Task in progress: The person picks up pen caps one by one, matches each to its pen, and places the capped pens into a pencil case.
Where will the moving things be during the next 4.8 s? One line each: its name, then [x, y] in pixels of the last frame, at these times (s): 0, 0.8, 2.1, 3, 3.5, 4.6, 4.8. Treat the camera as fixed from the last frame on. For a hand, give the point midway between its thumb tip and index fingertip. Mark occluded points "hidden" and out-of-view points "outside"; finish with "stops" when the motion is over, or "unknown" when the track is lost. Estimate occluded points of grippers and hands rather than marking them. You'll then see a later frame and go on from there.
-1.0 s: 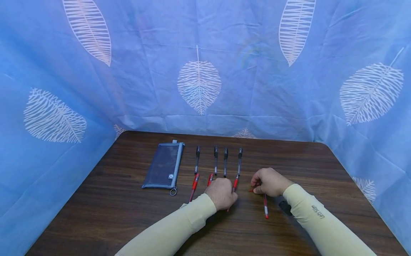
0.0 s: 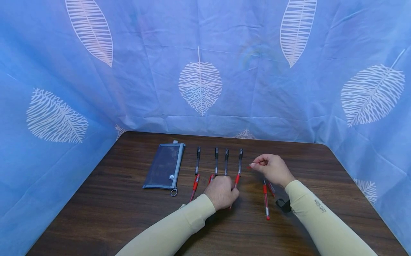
red gel pen: [235, 189] [238, 183] [239, 183] [239, 184] [237, 194] stops
clear pen cap with red clip: [252, 166] [248, 161] [243, 166] [242, 171] [240, 181] stops
left hand: [239, 195] [243, 189] [245, 188] [244, 190] [241, 200] [240, 203] [244, 201]
right hand: [257, 165] [254, 156] [247, 161] [246, 164] [245, 175] [252, 170] [262, 166]

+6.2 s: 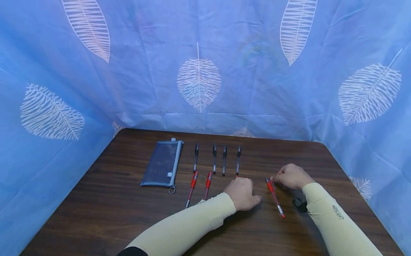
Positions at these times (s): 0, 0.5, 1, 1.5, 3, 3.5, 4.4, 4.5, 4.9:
red gel pen: [275, 197] [275, 197] [278, 199] [277, 192] [256, 184] [252, 182] [253, 182] [252, 180] [254, 178]
clear pen cap with red clip: hidden hidden hidden hidden hidden [273, 183] [267, 160] [264, 159] [263, 158]
left hand: [259, 200] [275, 201] [282, 202] [277, 201] [262, 190] [259, 190] [261, 190] stops
right hand: [281, 182] [281, 179] [282, 179] [284, 180] [277, 184] [276, 178] [274, 155] [273, 154] [270, 152]

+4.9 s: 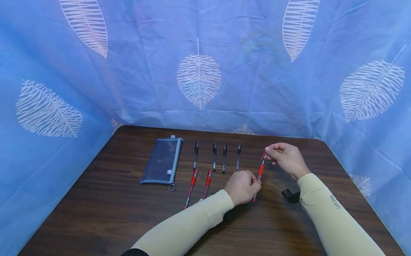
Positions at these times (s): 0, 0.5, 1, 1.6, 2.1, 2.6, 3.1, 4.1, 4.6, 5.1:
red gel pen: [259, 180] [258, 178] [260, 180] [260, 182] [260, 182] [259, 188] [258, 193] stops
clear pen cap with red clip: [264, 156] [262, 160] [262, 165] [262, 166] [261, 167] [261, 174] [260, 179] stops
left hand: [263, 186] [263, 185] [265, 186] [266, 186] [265, 187] [264, 196] [262, 200] [264, 200] [255, 190] [193, 154]
right hand: [271, 149] [268, 153] [267, 158] [267, 158] [266, 158] [266, 167] [264, 174] stops

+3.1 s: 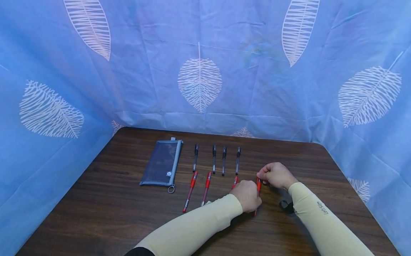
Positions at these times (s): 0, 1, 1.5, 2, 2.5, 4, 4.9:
red gel pen: [258, 196] [256, 202] [253, 202] stops
gray mesh pencil case: [161, 163] [161, 163] [161, 163] [161, 163] [161, 163] [160, 176] [160, 177]
left hand: [261, 202] [263, 203] [254, 192] [193, 156] [180, 166] [174, 184] [170, 182]

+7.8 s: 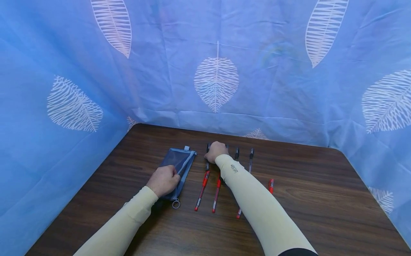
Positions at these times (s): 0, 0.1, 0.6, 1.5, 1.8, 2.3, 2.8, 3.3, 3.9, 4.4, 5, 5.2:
black gel pen: [207, 157] [208, 157] [209, 157] [201, 164] [193, 171] [186, 172] hidden hidden hidden hidden hidden hidden
right hand: [213, 157] [213, 157] [213, 157] [208, 166] [199, 172] [193, 173] [190, 174] [203, 163] [230, 154] [234, 156] stops

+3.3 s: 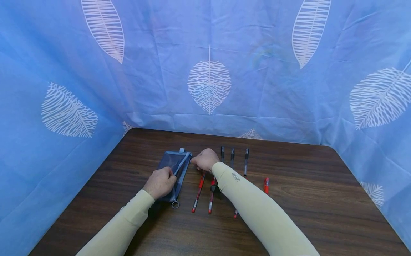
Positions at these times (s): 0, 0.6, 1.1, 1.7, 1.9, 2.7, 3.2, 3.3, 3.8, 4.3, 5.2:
black gel pen: [222, 156] [222, 156] [222, 156] [222, 160] [222, 160] [211, 161] [193, 170] [191, 171] [182, 175] hidden hidden
right hand: [199, 164] [225, 154] [229, 156] [227, 158] [227, 158] [216, 161] [198, 170] [196, 172] [187, 176] [187, 175] [208, 158]

